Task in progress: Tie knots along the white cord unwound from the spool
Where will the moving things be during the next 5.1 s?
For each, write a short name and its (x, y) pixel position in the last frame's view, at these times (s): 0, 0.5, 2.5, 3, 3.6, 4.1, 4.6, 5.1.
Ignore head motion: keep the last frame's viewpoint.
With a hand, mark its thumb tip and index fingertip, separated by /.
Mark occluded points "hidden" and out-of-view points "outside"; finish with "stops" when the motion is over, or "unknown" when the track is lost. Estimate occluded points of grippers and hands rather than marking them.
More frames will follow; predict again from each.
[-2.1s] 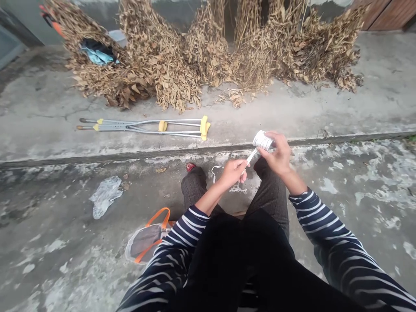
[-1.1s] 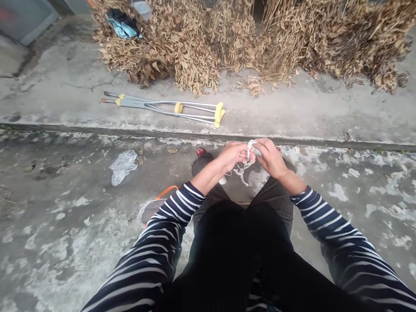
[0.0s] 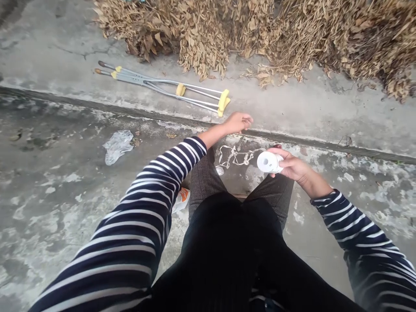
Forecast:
white cord spool: (269, 162) (283, 141) (410, 115) outside (403, 106) (304, 131) (299, 137) (290, 143)
unwound white cord: (237, 156) (258, 160) (206, 107) (265, 117) (246, 136) (257, 168) (246, 165) (248, 166)
left hand: (249, 129)/(252, 125) (264, 154)/(265, 158) (213, 115)/(207, 118) (256, 115)/(259, 120) (253, 123)/(257, 123) (294, 133)/(299, 119) (290, 133)/(293, 128) (283, 133)/(285, 131)
right hand: (277, 166)/(267, 153) (289, 143)/(281, 131) outside outside outside/(406, 99) (316, 130)/(309, 115) (308, 137)/(297, 122) (301, 144)/(288, 130)

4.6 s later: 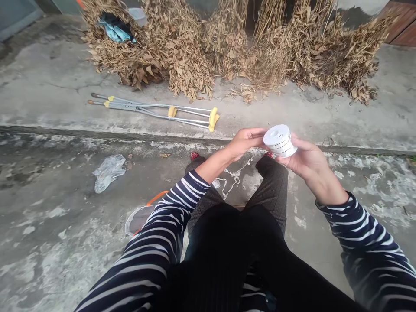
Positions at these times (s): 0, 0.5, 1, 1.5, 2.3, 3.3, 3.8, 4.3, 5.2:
white cord spool: (280, 140) (274, 147) (273, 152) (271, 154) (286, 142) (269, 157) (269, 163) (266, 160) (265, 159)
left hand: (271, 138)/(275, 134) (267, 139)/(269, 137) (269, 140)/(270, 140) (266, 138)/(266, 138) (267, 144)/(268, 144) (263, 149)/(264, 146) (258, 145)/(259, 148) (253, 143)/(257, 145) (256, 143)/(259, 144)
right hand: (286, 140)/(276, 128) (282, 146)/(271, 136) (282, 154)/(269, 141) (275, 164)/(270, 139) (295, 143)/(280, 132) (278, 161)/(266, 144) (271, 174)/(266, 147) (269, 168)/(264, 148) (273, 162)/(263, 148)

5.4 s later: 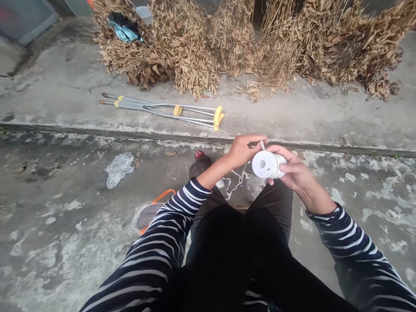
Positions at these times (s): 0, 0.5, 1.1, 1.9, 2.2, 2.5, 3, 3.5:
white cord spool: (268, 165) (277, 156) (269, 166) (286, 160) (285, 146) (280, 143) (273, 143) (267, 144)
left hand: (265, 143)/(266, 147) (262, 144)/(266, 145) (267, 128)/(268, 131) (259, 147)/(263, 149) (256, 158)/(260, 161) (255, 164)/(260, 168) (257, 164)/(260, 168) (259, 154)/(261, 161)
right hand: (277, 168)/(267, 152) (286, 159)/(275, 146) (277, 171)/(270, 154) (293, 162)/(282, 148) (290, 148)/(287, 137) (278, 144)/(283, 134) (266, 147)/(272, 137) (265, 150)/(263, 140)

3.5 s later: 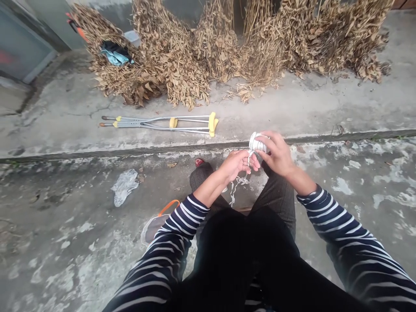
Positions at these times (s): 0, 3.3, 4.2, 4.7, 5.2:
unwound white cord: (240, 179) (226, 131) (194, 134) (217, 128) (259, 118)
left hand: (252, 154)/(255, 161) (224, 136)/(227, 139) (191, 132)/(194, 137) unknown

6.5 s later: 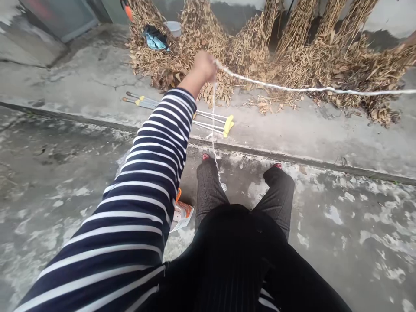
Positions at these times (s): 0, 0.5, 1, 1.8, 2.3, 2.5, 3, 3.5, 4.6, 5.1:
white cord spool: hidden hidden hidden outside (406, 77) (367, 82) (334, 94) (314, 103) (309, 119) (306, 120)
unwound white cord: hidden (233, 145) (236, 142) (283, 151) (242, 173) (228, 181) (282, 148) (280, 151) (276, 153) (279, 149)

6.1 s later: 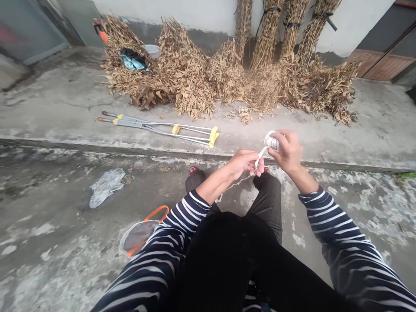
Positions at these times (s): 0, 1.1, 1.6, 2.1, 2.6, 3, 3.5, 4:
white cord spool: (272, 141) (265, 147) (259, 149) (257, 158) (257, 163) (258, 167) (264, 161) (268, 163)
unwound white cord: (256, 165) (247, 177) (244, 179) (239, 167) (241, 167) (238, 174) (243, 181) (237, 178)
left hand: (260, 159)/(262, 165) (248, 185)/(249, 188) (244, 185)/(245, 189) (251, 137)/(255, 142) (257, 136)/(258, 140) (254, 148)/(250, 152) (256, 156)/(256, 155) (255, 156)/(252, 161)
right hand: (272, 144)/(272, 136) (260, 151)/(264, 139) (256, 152)/(257, 140) (257, 161)/(254, 149) (254, 167)/(250, 157) (251, 175)/(252, 162) (260, 170)/(261, 155) (270, 170)/(264, 157)

